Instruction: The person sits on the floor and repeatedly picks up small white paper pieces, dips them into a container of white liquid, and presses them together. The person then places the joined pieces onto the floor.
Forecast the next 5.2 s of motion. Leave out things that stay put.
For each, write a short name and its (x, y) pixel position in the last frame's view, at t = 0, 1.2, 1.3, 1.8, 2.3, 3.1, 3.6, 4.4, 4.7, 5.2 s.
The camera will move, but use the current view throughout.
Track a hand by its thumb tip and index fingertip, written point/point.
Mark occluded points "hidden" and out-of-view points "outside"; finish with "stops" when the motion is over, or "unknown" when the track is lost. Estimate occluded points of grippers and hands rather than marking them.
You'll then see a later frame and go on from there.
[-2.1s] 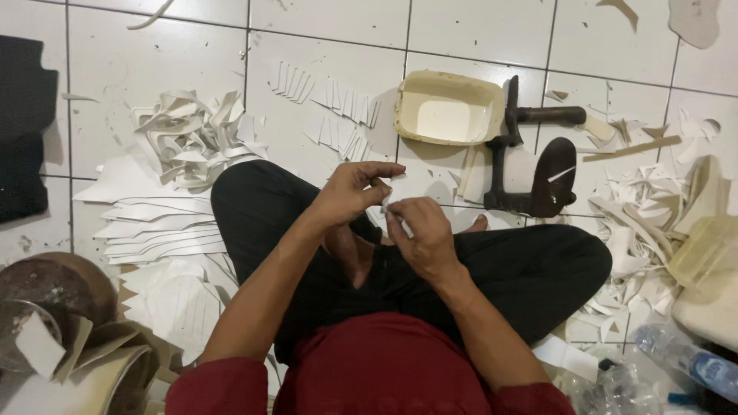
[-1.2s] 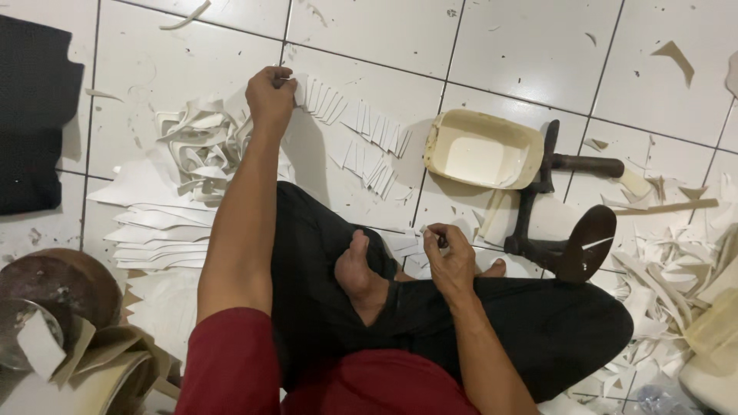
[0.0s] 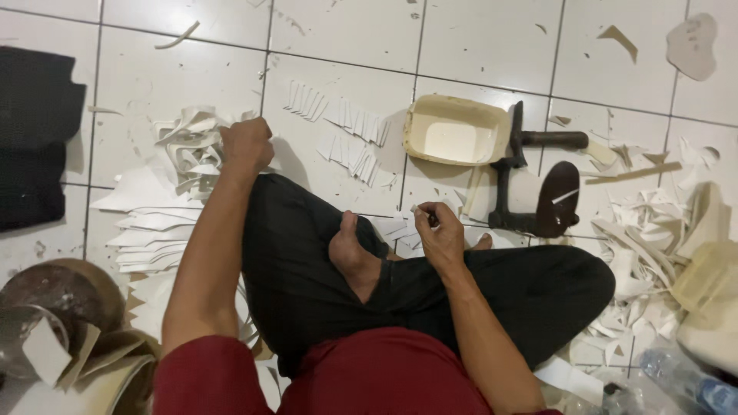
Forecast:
small glue applicator: (414, 209) (467, 137) (469, 141) (457, 157) (422, 179) (411, 193) (419, 189) (421, 205) (412, 199) (412, 197)
small white paper piece: hidden (325, 153) (324, 160) (374, 171) (407, 183) (408, 183) (405, 190) (322, 140) (263, 100) (275, 94)
left hand: (261, 144)/(265, 144) (326, 158)/(322, 146) (326, 158)/(320, 139) (379, 167)/(379, 142) (401, 182)/(406, 163) (400, 181)/(405, 165) (396, 189)/(404, 172) (324, 140)/(322, 123) (256, 88)/(256, 85) (266, 81)/(266, 79)
right hand: (417, 211)/(419, 208) (467, 142)/(471, 140) (468, 146)/(473, 145) (458, 161)/(460, 155) (423, 181)/(426, 177) (415, 197)/(415, 193) (422, 192)/(425, 188) (425, 205)/(426, 201) (417, 201)/(416, 199) (416, 198)/(416, 197)

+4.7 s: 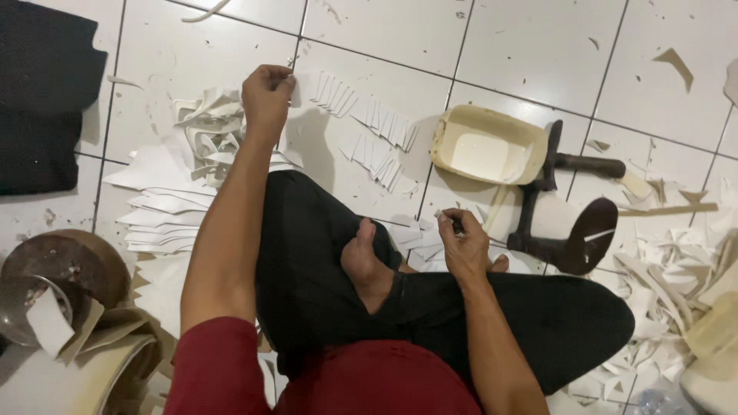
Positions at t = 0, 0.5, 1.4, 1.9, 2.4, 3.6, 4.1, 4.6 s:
small glue applicator: (439, 214) (439, 212) (442, 214) (440, 214) (441, 213) (501, 155) (498, 157) (506, 173)
small white paper piece: (295, 90) (306, 82) stops
small white paper piece: hidden hidden hidden hidden hidden hidden (440, 241) (452, 210)
left hand: (290, 78)/(290, 75) (300, 70)/(299, 67) (279, 145)/(277, 132) (324, 176)/(312, 160) (336, 172)/(334, 176) (416, 243)/(417, 240) (434, 248)/(436, 232) (448, 213)/(437, 206)
right hand: (444, 217)/(443, 215) (443, 214)/(442, 212) (446, 215)/(447, 212) (444, 215)/(445, 212) (443, 216)/(446, 211) (508, 156)/(506, 154) (504, 157)/(502, 155) (506, 176)/(512, 174)

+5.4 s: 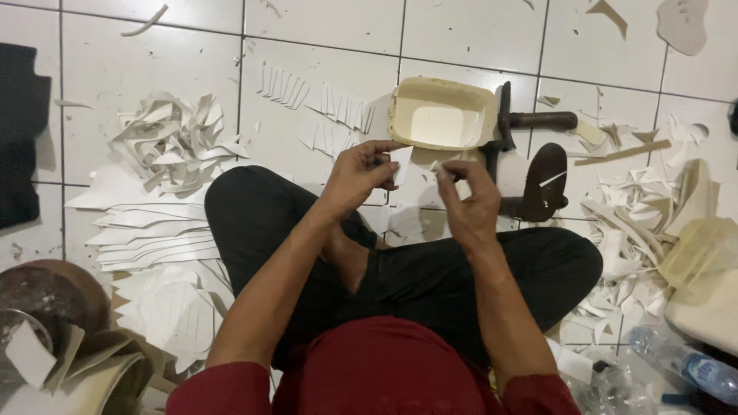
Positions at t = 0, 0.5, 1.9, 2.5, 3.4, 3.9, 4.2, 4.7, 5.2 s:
small glue applicator: (436, 167) (424, 174) (414, 189) (401, 195) (395, 185) (397, 182) (404, 179) (452, 120) (444, 132)
small white paper piece: (400, 164) (412, 181) (407, 185) (398, 187) (245, 79) (249, 73) stops
left hand: (396, 165)/(398, 145) (406, 177)/(413, 159) (399, 183)/(410, 167) (397, 183)/(407, 166) (237, 73)/(234, 67) (239, 74)/(226, 64) (309, 121)/(315, 117) (395, 236)/(402, 204) (401, 221)/(398, 219)
right hand: (439, 171)/(443, 166) (427, 176)/(430, 172) (414, 190)/(415, 185) (401, 196)/(402, 193) (398, 187)/(399, 182) (400, 184)/(402, 181) (407, 182)/(409, 177) (453, 121)/(458, 119) (447, 131)/(448, 131)

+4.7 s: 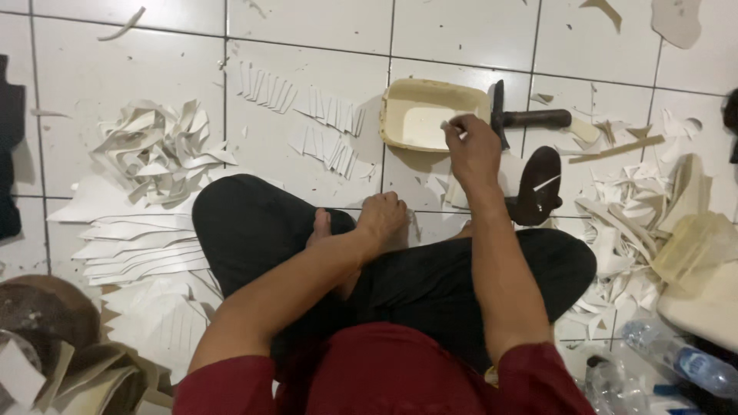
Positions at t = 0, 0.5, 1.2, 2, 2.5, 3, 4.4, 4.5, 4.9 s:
small glue applicator: (445, 124) (437, 136) (451, 144) (409, 184) (400, 196) (414, 186) (383, 202) stops
small white paper piece: hidden hidden (407, 208) (401, 172) (401, 175) (402, 181) (222, 86) (222, 82) (231, 79)
left hand: (390, 242)/(396, 209) (395, 226)/(392, 224) (404, 221)/(404, 203) (394, 174)/(401, 152) (393, 176)/(399, 154) (395, 181)/(405, 159) (209, 86)/(208, 80) (207, 82)/(206, 76) (216, 75)/(218, 70)
right hand: (446, 126)/(451, 124) (440, 135)/(441, 134) (451, 147)/(458, 144) (410, 185)/(413, 177) (400, 201)/(403, 195) (412, 186)/(415, 181) (385, 203)/(386, 202) stops

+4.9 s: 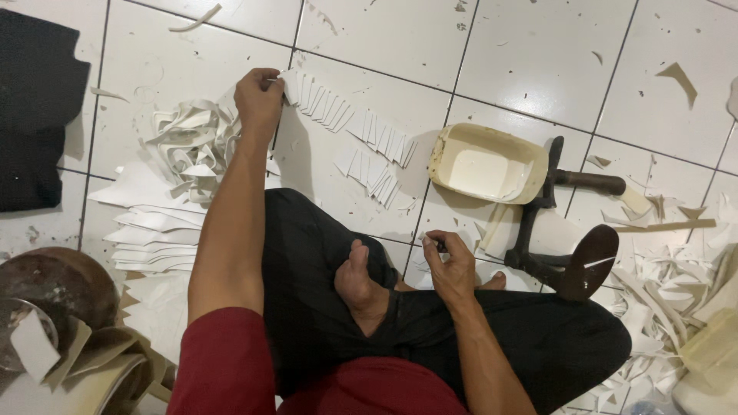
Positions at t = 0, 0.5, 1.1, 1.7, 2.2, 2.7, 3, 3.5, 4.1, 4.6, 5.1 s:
small glue applicator: (424, 237) (423, 240) (445, 241) (501, 247) (510, 183) (486, 177) (495, 173) (518, 206) (486, 258) (495, 252) (487, 256)
small white paper piece: hidden hidden hidden hidden hidden hidden hidden (460, 251) (479, 261) (478, 264) (472, 261)
left hand: (277, 81)/(279, 75) (277, 90)/(272, 83) (356, 200)/(342, 204) (438, 255)/(436, 243) (429, 255)/(431, 250) (440, 265)/(445, 259) (442, 266)/(448, 256) (459, 242)/(461, 226) (468, 247)/(474, 226) (461, 250)/(473, 231) (456, 245)/(469, 228)
right hand: (427, 240)/(427, 237) (426, 242)/(426, 241) (450, 245)/(452, 240) (503, 252)/(506, 247) (507, 187)/(513, 184) (490, 180)/(491, 177) (498, 177)/(500, 173) (521, 209)/(522, 204) (487, 260)/(491, 253) (499, 255)/(501, 250) (487, 258)/(489, 255)

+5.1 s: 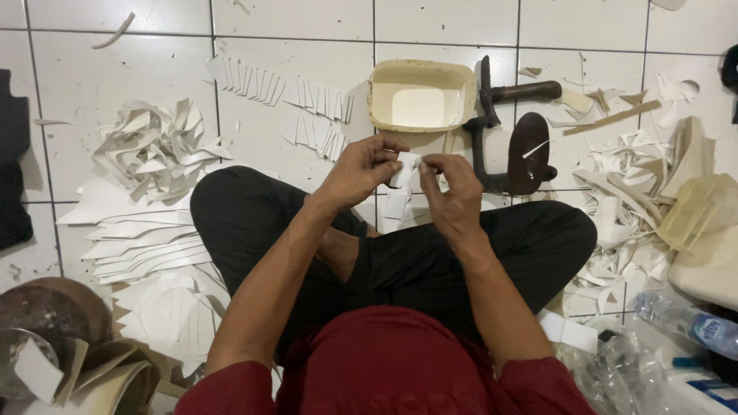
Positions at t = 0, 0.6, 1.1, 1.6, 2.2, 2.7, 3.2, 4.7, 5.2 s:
small glue applicator: (420, 163) (411, 168) (410, 162) (414, 165) (417, 164) (416, 162) (418, 163) (431, 98) (446, 120)
small white paper piece: (406, 169) (402, 168) (392, 179) (259, 121) (263, 123) (263, 130) stops
small white paper piece: hidden hidden hidden hidden hidden hidden hidden (397, 188) (378, 179)
left hand: (396, 166)/(404, 148) (395, 165)/(401, 147) (384, 178)/(392, 161) (256, 121)/(254, 112) (254, 125)/(250, 117) (318, 147)/(315, 146) (398, 208)/(396, 190) (391, 197)/(390, 195) (376, 186)/(378, 169)
right hand: (421, 164)/(421, 161) (413, 168)/(414, 166) (416, 164)/(417, 160) (419, 166)/(421, 162) (421, 166)/(423, 161) (420, 165)/(422, 160) (422, 165)/(424, 160) (431, 100)/(435, 94) (451, 122)/(453, 117)

